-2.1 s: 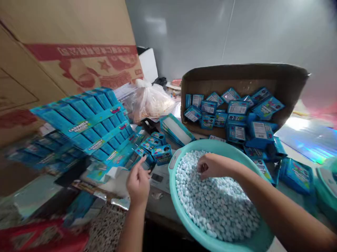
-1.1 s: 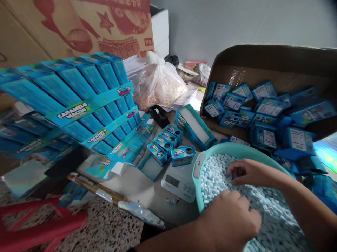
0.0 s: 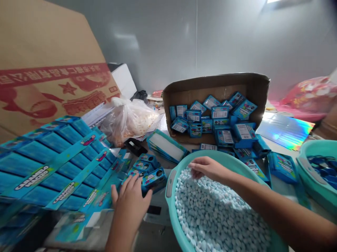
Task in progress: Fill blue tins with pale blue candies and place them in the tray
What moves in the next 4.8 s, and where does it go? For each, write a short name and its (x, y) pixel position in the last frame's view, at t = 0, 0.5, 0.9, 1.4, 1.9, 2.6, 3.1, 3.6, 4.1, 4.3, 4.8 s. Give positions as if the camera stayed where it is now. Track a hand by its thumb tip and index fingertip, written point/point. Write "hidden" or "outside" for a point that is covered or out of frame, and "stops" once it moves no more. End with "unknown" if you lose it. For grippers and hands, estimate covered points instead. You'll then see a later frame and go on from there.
blue candy tin: (154, 180) (186, 166) (183, 164) (160, 179) (160, 181) (160, 181) (166, 176) (167, 177) (157, 183) stops
handful of pale blue candies: hidden (196, 166) (198, 167) hidden hidden hidden (187, 173) hidden hidden hidden hidden
left hand: (147, 184)/(143, 176) (181, 176)/(190, 167) (177, 174)/(180, 163) (162, 187)/(150, 180) (117, 207)/(96, 209) (152, 194)/(141, 184) (162, 190)/(169, 175) (162, 191)/(171, 176) (151, 191)/(148, 183) (129, 191)/(129, 186) (120, 193)/(122, 189)
right hand: (188, 164)/(190, 171) (197, 150)/(189, 162) (198, 152)/(193, 160) (190, 175)/(195, 180) (201, 187)/(199, 183) (195, 173)/(196, 174) (193, 152)/(187, 166) (194, 152)/(188, 167) (190, 164)/(189, 171) (193, 189)/(189, 186) (197, 190)/(198, 187)

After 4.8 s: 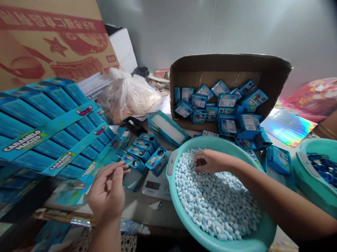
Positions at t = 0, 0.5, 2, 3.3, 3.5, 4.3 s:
blue candy tin: (157, 160) (157, 160) (162, 158) (160, 158) (159, 157) (126, 172)
left hand: (121, 167)/(122, 163) (159, 171)/(149, 156) (161, 168)/(162, 157) (184, 179)/(184, 170) (161, 163)/(154, 151) (117, 171)/(123, 160)
right hand: (196, 172)/(197, 170) (196, 172)/(197, 170) (198, 172)/(197, 169) (196, 170)/(193, 162) stops

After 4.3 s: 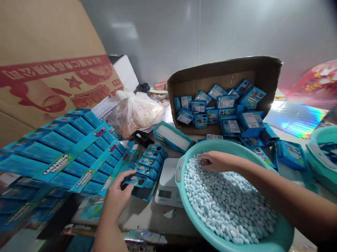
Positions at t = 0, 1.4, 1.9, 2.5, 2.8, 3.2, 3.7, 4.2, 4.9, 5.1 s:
blue candy tin: (201, 121) (202, 119) (192, 151) (199, 154) (198, 149) (201, 153) (201, 162) (208, 166) (210, 169) (212, 171)
handful of pale blue candies: hidden hidden hidden hidden hidden (213, 166) (227, 162) (227, 158) (225, 151) (225, 153)
right hand: (203, 170)/(201, 166) (204, 126)/(201, 117) (209, 218)/(205, 171) (207, 167)/(207, 165) (203, 160)/(203, 169) (208, 157)/(203, 168) (222, 147)/(218, 154) unknown

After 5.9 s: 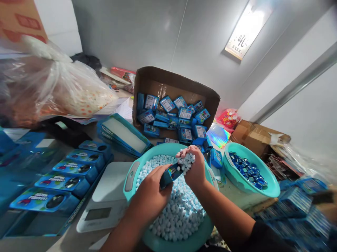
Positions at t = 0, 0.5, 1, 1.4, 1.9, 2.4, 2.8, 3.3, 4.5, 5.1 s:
blue candy tin: (171, 174) (172, 174) (172, 175) (172, 175) (172, 175) (172, 174) (170, 175) (168, 174) (165, 171) (164, 170)
right hand: (190, 148)/(189, 154) (190, 149)/(190, 156) (190, 148)/(188, 156) (190, 150)/(187, 158) (189, 151)/(187, 159) (188, 148)/(184, 156) (190, 147)/(186, 155) (188, 150)/(182, 163) (174, 157)/(171, 148) (174, 159)/(171, 153)

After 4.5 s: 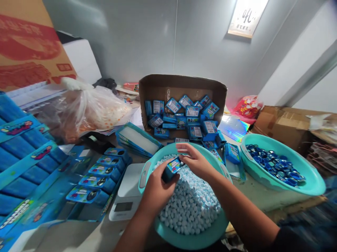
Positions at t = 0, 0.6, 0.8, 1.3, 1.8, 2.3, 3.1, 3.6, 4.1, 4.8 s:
blue candy tin: (172, 169) (171, 168) (172, 168) (167, 164) (168, 163) (170, 168) (174, 168) (172, 169) (176, 167) (177, 169)
handful of pale blue candies: hidden hidden hidden hidden (181, 174) (182, 146) (183, 154) (182, 156) (188, 155) (192, 155)
left hand: (178, 173)/(175, 160) (177, 173)/(175, 159) (178, 172)/(175, 160) (172, 168)/(168, 158) (170, 166)/(165, 156) (175, 171)/(171, 159) (177, 174)/(175, 160) (177, 173)/(174, 160) (179, 170)/(174, 159) (181, 171)/(175, 159)
right hand: (177, 155)/(175, 146) (176, 157)/(175, 151) (175, 158)/(174, 147) (172, 187)/(173, 171) (178, 181)/(176, 180) (174, 140)/(175, 145) (180, 144)/(179, 149) (183, 147)/(183, 151) (187, 145)/(190, 152) (193, 142)/(195, 150)

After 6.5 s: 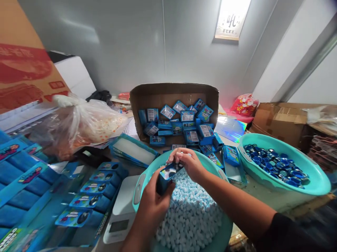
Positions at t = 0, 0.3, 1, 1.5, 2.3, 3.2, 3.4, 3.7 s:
blue candy tin: (167, 177) (168, 176) (162, 174) (163, 173) (119, 192) (121, 192) stops
left hand: (174, 182)/(168, 169) (172, 180)/(166, 168) (168, 177)/(161, 165) (166, 179)/(160, 166) (127, 193)/(109, 190) outside outside outside
right hand: (177, 154)/(178, 163) (179, 148)/(164, 162) (169, 159)/(168, 163) (177, 149)/(167, 159) (172, 199)/(160, 188) (173, 176)/(174, 176) (171, 177)/(172, 178) (173, 180)/(173, 183)

